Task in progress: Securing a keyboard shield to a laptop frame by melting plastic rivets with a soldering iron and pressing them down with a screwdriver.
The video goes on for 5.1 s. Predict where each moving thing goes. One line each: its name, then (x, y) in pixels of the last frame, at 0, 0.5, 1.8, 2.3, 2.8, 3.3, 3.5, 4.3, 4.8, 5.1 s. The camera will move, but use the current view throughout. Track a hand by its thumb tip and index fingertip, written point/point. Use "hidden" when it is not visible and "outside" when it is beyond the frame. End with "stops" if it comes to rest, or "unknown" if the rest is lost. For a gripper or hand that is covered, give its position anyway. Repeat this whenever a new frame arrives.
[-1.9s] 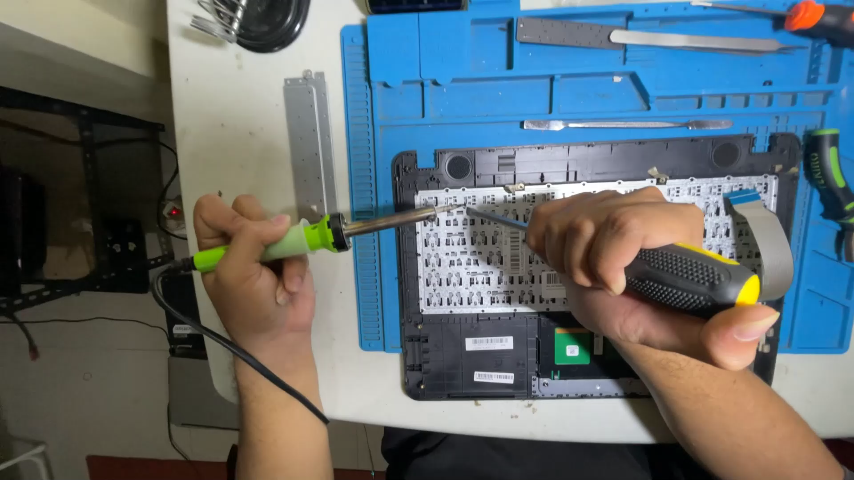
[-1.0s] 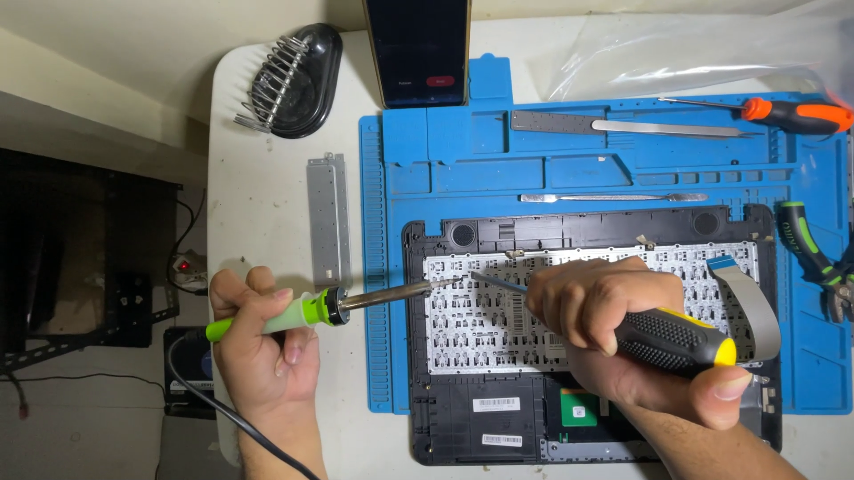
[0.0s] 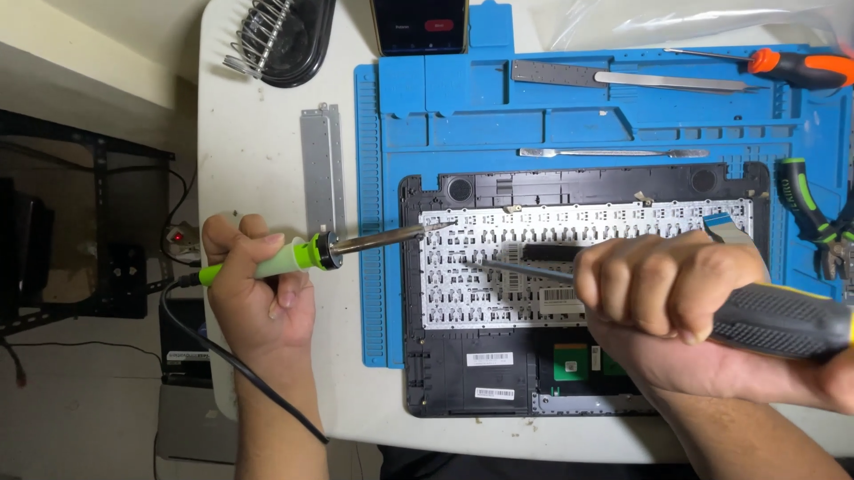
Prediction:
green soldering iron: (310, 253) (311, 255) (314, 254) (315, 256) (319, 260) (347, 276) (345, 273) (360, 295) (349, 294) (357, 294)
black and yellow screwdriver: (737, 317) (666, 313) (651, 319) (651, 316) (633, 336) (636, 311) (643, 304) (638, 315) (642, 310) (645, 310)
left hand: (278, 242)/(235, 269) (282, 245)/(237, 272) (281, 245)/(242, 270) (282, 246)/(239, 271) (285, 246)/(244, 272) (311, 252)/(274, 272) (309, 253)/(270, 273) (327, 282)/(290, 318) (309, 286)/(271, 317) (320, 287)/(283, 315)
right hand: outside/(697, 329) (766, 362)/(630, 332) (744, 359)/(621, 338) (744, 353)/(621, 337) (722, 400)/(606, 350) (720, 340)/(608, 339) (726, 328)/(616, 340) (730, 347)/(610, 344) (727, 342)/(613, 341) (731, 341)/(617, 339)

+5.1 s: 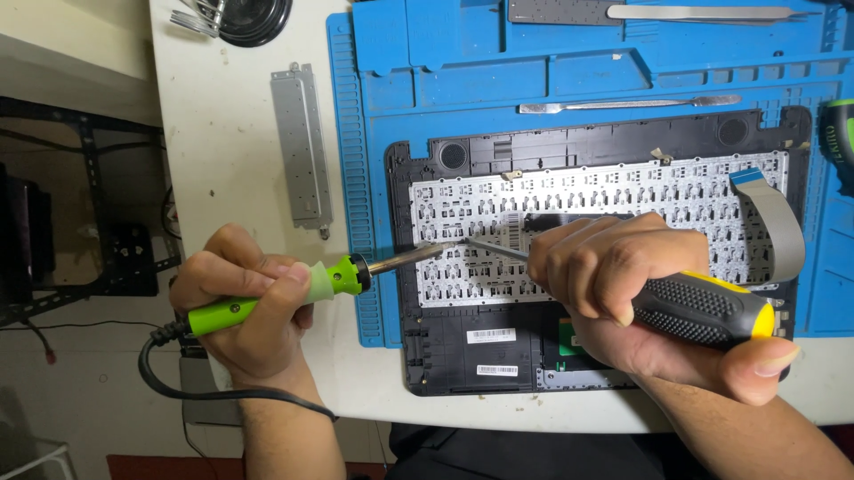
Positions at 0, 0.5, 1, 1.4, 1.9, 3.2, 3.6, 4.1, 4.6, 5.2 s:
green soldering iron: (342, 277) (346, 279) (349, 282) (337, 282) (345, 278) (337, 272) (340, 272) (306, 280) (272, 277) (270, 279)
black and yellow screwdriver: (662, 301) (658, 303) (656, 308) (652, 310) (655, 304) (654, 307) (652, 308) (653, 312) (663, 319) (664, 320)
left hand: (300, 272)/(261, 304) (305, 272)/(268, 305) (308, 275)/(274, 314) (296, 277)/(258, 312) (306, 272)/(270, 308) (291, 266)/(253, 297) (298, 264)/(263, 295) (257, 263)/(217, 284) (233, 267)/(194, 286) (233, 266)/(195, 287)
right hand: (781, 362)/(628, 326) (771, 359)/(623, 332) (779, 377)/(620, 331) (777, 388)/(615, 328) (776, 365)/(615, 324) (769, 370)/(615, 330) (763, 380)/(617, 330) (771, 384)/(616, 332) (810, 415)/(619, 332) (811, 416)/(617, 333)

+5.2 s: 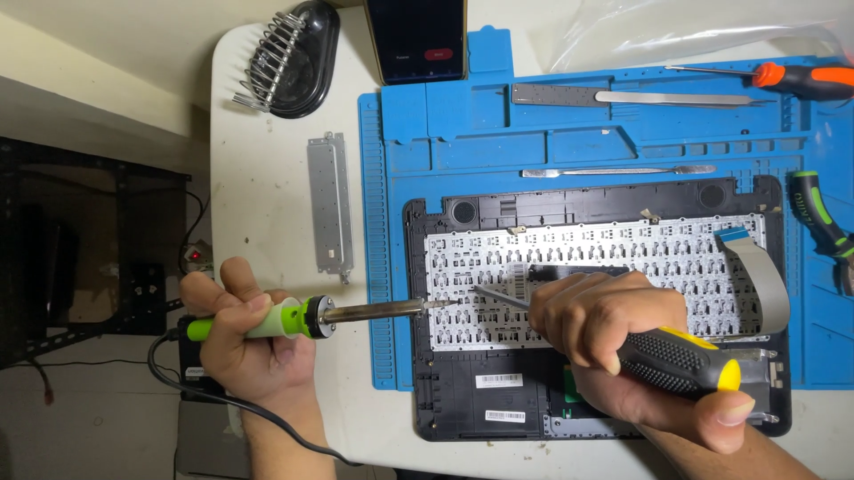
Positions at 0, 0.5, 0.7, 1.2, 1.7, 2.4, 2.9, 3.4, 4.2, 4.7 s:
green soldering iron: (296, 317) (297, 317) (297, 318) (295, 314) (297, 307) (297, 308) (301, 308) (341, 328) (361, 320) (338, 333)
black and yellow screwdriver: (646, 356) (645, 358) (644, 357) (647, 356) (651, 358) (668, 384) (659, 380) (640, 390) (652, 377) (651, 376)
left hand: (266, 305)/(230, 324) (263, 305)/(230, 326) (264, 305)/(231, 325) (264, 305)/(228, 322) (264, 299)/(226, 318) (263, 300)/(224, 324) (266, 297)/(225, 319) (301, 314)/(259, 332) (321, 309)/(284, 328) (297, 316)/(264, 338)
right hand: (750, 426)/(612, 370) (754, 431)/(611, 370) (752, 427)/(613, 370) (753, 427)/(613, 368) (746, 414)/(618, 371) (777, 458)/(630, 394) (757, 445)/(627, 395) outside/(613, 398) (746, 437)/(630, 396) (741, 441)/(630, 394)

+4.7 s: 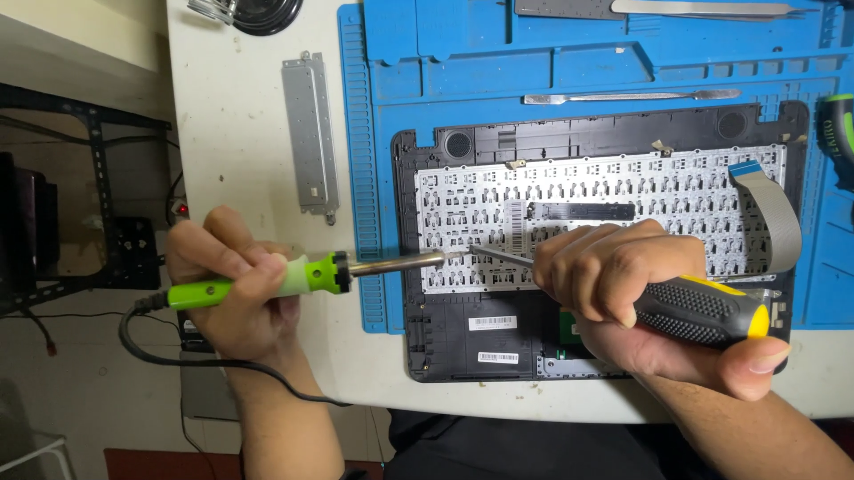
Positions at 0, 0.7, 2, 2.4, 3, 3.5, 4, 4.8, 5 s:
green soldering iron: (322, 273) (323, 272) (344, 273) (342, 277) (344, 275) (344, 275) (341, 276) (339, 277) (344, 273)
left hand: (275, 254)/(240, 276) (248, 267)/(262, 278) (313, 258)/(281, 287) (311, 262)/(276, 296) (312, 259)/(279, 294) (313, 258)/(278, 293) (306, 262)/(273, 293) (303, 263)/(271, 294) (310, 259)/(275, 293)
right hand: (779, 361)/(632, 328) (797, 386)/(634, 337) (776, 378)/(629, 331) (767, 376)/(628, 334) (764, 368)/(626, 333) (756, 361)/(628, 333) (760, 367)/(627, 332) (759, 369)/(627, 335) (748, 372)/(627, 334)

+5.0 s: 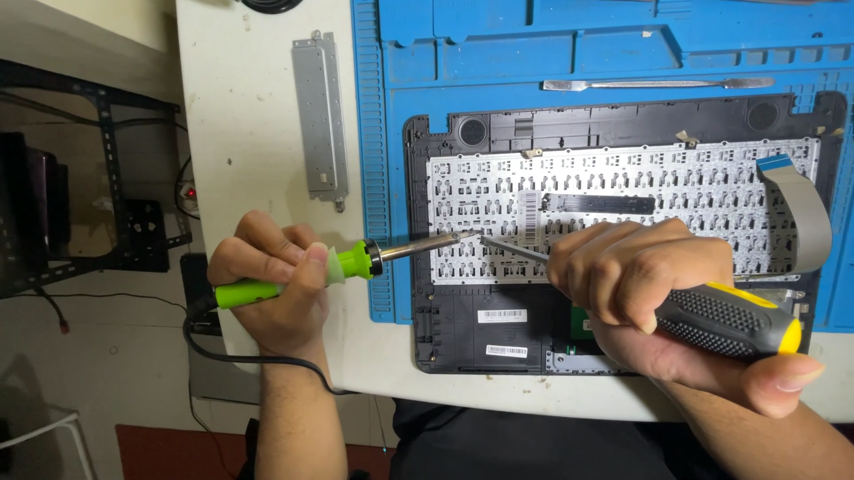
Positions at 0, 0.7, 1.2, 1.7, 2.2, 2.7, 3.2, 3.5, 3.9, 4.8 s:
green soldering iron: (354, 261) (354, 263) (336, 266) (348, 262) stops
left hand: (319, 247)/(284, 280) (322, 248)/(286, 283) (307, 263)/(269, 264) (318, 259)/(287, 271) stops
right hand: (807, 386)/(650, 334) (799, 382)/(650, 335) (813, 370)/(655, 331) (810, 383)/(651, 331) (807, 371)/(655, 328) stops

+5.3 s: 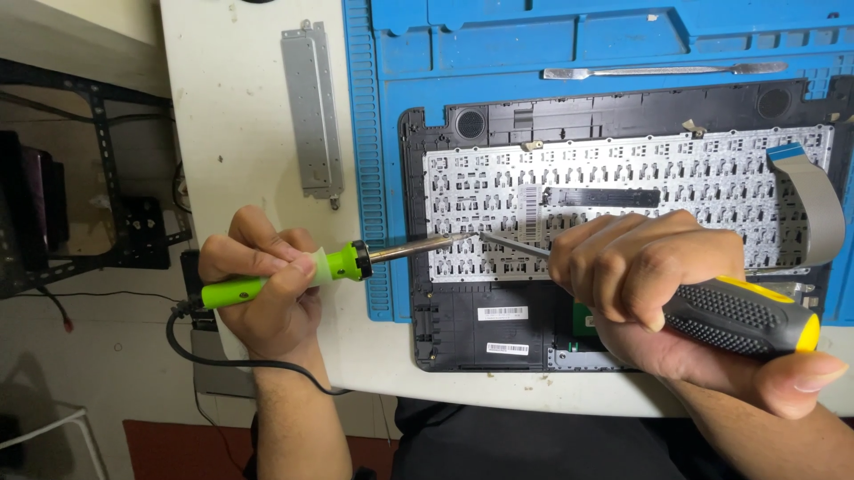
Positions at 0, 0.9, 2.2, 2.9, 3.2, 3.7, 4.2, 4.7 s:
right hand: (824, 389)/(658, 329) (823, 378)/(661, 331) (823, 374)/(660, 326) (813, 372)/(659, 325) (818, 375)/(660, 326) (815, 369)/(662, 323) (812, 377)/(657, 325) (806, 373)/(664, 316)

